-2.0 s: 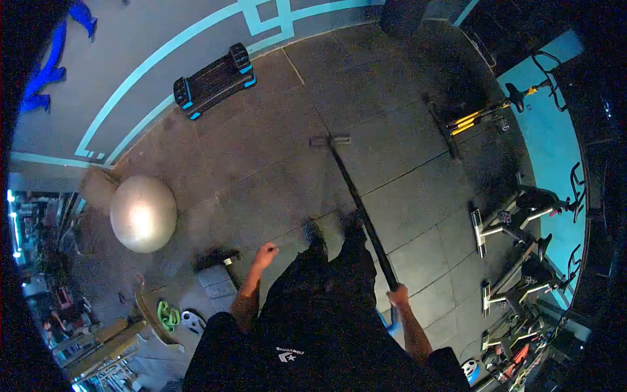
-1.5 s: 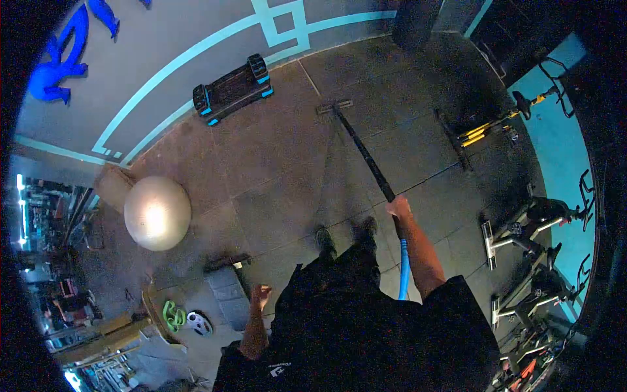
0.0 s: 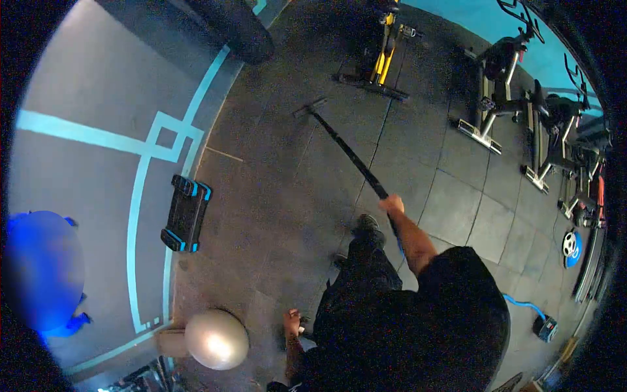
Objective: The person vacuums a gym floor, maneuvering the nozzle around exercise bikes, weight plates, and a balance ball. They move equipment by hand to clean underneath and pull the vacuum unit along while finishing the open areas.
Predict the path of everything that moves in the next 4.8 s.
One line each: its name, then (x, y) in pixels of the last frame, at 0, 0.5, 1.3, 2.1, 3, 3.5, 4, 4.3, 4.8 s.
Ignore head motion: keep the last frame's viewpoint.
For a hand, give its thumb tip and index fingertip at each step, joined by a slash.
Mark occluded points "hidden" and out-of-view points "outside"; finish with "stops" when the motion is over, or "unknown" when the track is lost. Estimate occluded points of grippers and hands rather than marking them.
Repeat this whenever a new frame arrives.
black vacuum wand with floor nozzle and blue hose: (355, 160) (368, 153) (363, 230) (378, 164) (361, 193) (365, 190) (380, 170) (370, 132) (358, 105)
left hand: (299, 312)/(298, 309) (305, 290)/(305, 291) (292, 285)/(292, 284) (278, 238)/(279, 239) (260, 205)/(259, 201) (259, 196)/(258, 195) (284, 173)/(284, 171) (280, 167)/(283, 164) (271, 166)/(270, 163)
right hand: (381, 201)/(388, 202) (403, 193)/(408, 192) (385, 336)/(392, 334) (398, 221)/(400, 226) (375, 278)/(382, 280) (393, 279)/(399, 281) (424, 248)/(427, 245) (407, 191)/(412, 191) (394, 150)/(397, 149)

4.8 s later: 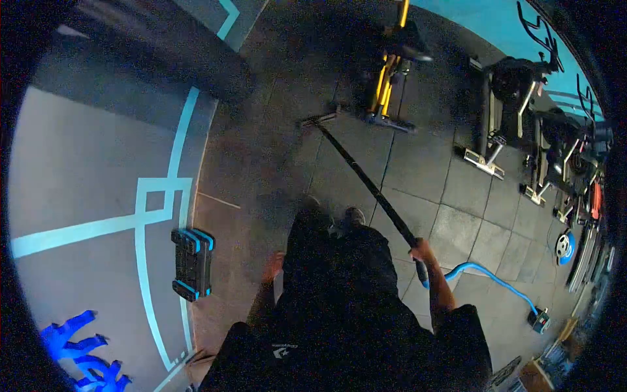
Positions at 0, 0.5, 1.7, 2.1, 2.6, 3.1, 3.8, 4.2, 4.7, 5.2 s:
black vacuum wand with floor nozzle and blue hose: (373, 191) (352, 191) (292, 100) (298, 100) (370, 153) (337, 122) (298, 125) (345, 168) (345, 155) (287, 144)
left hand: (283, 258)/(281, 251) (256, 218)/(256, 215) (271, 256)/(268, 254) (264, 236)/(266, 235) (289, 230)/(286, 231) (288, 228)/(287, 226) (286, 252)/(283, 253) (265, 217)/(261, 218) (267, 246)/(264, 244) (274, 259)/(270, 259)
right hand: (411, 252)/(414, 246) (400, 259)/(406, 249) (318, 129)/(322, 123) (324, 128)/(330, 122) (443, 198)/(440, 191) (402, 152)/(402, 143) (345, 150)/(351, 146) (433, 209)/(436, 202) (440, 186)/(440, 175) (354, 162)/(358, 156)

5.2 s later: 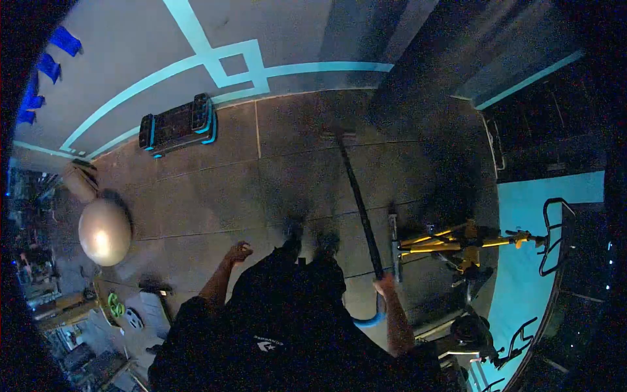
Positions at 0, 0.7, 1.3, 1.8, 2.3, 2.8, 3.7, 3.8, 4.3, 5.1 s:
black vacuum wand with floor nozzle and blue hose: (362, 212) (345, 207) (347, 248) (334, 198) (344, 249) (334, 220) (340, 246) (339, 252) (370, 249) (419, 230)
left hand: (252, 252)/(248, 245) (235, 256)/(231, 254) (245, 258)/(243, 251) (249, 235)/(251, 230) (249, 248)/(245, 244) (256, 255)/(253, 249) (251, 241)/(247, 239) (258, 229)/(257, 228) (300, 196)/(299, 194) (370, 169)/(370, 170)
right hand: (373, 281)/(377, 279) (346, 268)/(354, 267) (362, 325)/(371, 319) (343, 256)/(351, 254) (375, 330)/(380, 320) (356, 291)/(358, 290) (358, 327)/(363, 326) (354, 332)/(357, 333) (381, 306)/(387, 306) (389, 280)/(386, 285)

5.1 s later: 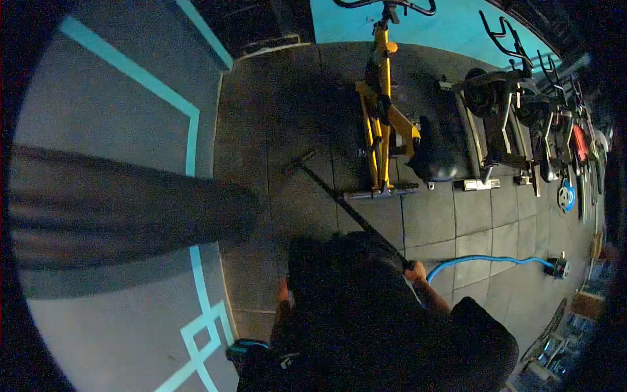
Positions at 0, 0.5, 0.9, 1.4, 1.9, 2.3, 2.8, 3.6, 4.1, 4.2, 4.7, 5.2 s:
black vacuum wand with floor nozzle and blue hose: (359, 219) (321, 180) (306, 149) (296, 121) (293, 113) (302, 138) (305, 149) (352, 194) (369, 206) (378, 211) (443, 242) (490, 299)
left hand: (291, 275)/(292, 271) (253, 219)/(255, 217) (247, 181)/(248, 181) (244, 157)/(243, 154) (228, 137)/(228, 141) (220, 119)/(220, 120) (234, 121)/(235, 122) (338, 180)/(351, 173) (350, 196)/(357, 196) (357, 201)/(361, 195) (420, 234)/(420, 229) (468, 295)/(469, 287)
right hand: (404, 268)/(409, 269) (360, 240)/(367, 239) (347, 202)/(356, 198) (331, 160)/(340, 161) (318, 143)/(328, 141) (339, 184)/(342, 184) (337, 196)/(341, 195) (371, 221)/(376, 219) (387, 226)/(394, 224) (399, 234)/(405, 228) (474, 278)/(479, 272) (510, 331)/(513, 326)

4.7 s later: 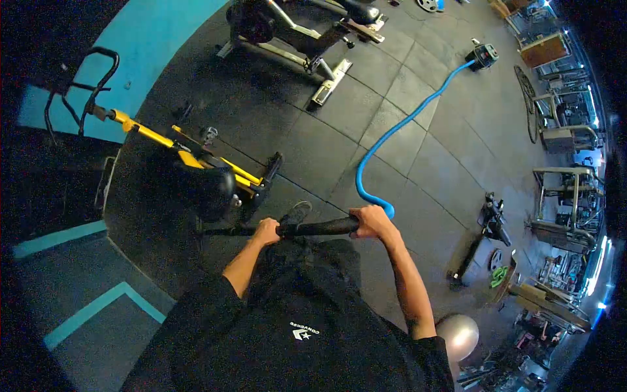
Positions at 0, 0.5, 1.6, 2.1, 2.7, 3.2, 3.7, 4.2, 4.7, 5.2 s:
black vacuum wand with floor nozzle and blue hose: (297, 229) (408, 219) (473, 121) (471, 79) (486, 39) (463, 33) (471, 33) (497, 39) (499, 34) (509, 38)
left hand: (280, 235)/(277, 229) (385, 227)/(378, 220) (466, 123)/(468, 121) (391, 91)/(384, 91) (407, 43)/(404, 47) (420, 7)/(417, 7) (441, 17)/(437, 18) (472, 27)/(475, 28) (481, 33)/(482, 37) (494, 37)/(494, 40)
right hand: (355, 235)/(357, 220) (468, 224)/(469, 212) (485, 164)/(488, 170) (483, 112)/(484, 121) (493, 51)/(494, 60) (469, 45)/(471, 52) (488, 45)/(491, 53) (515, 45)/(517, 51) (515, 29)/(517, 34) (524, 35)/(526, 42)

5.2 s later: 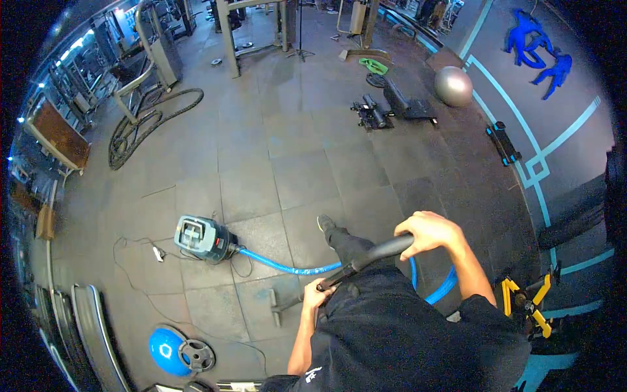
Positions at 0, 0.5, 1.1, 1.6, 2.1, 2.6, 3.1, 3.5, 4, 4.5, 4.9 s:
black vacuum wand with floor nozzle and blue hose: (345, 271) (353, 152) (336, 105) (309, 67) (317, 51) (309, 41) (312, 26) (330, 24) (338, 20) (332, 18) (327, 7)
left hand: (335, 289)/(328, 282) (337, 178)/(330, 170) (332, 118)/(333, 115) (307, 77)/(308, 75) (314, 65)/(317, 64) (304, 54)/(307, 52) (310, 37)/(312, 36) (328, 32)/(331, 32) (337, 27)/(339, 27) (331, 25)/(332, 25) (324, 16)/(323, 15)
right hand: (406, 259)/(401, 236) (432, 139)/(426, 126) (407, 115)/(413, 112) (341, 69)/(346, 74) (342, 40)/(345, 45) (334, 29)/(338, 33) (326, 16)/(329, 19) (337, 16)/(341, 19) (348, 14)/(351, 17) (339, 8)/(342, 11) (333, 5)/(335, 7)

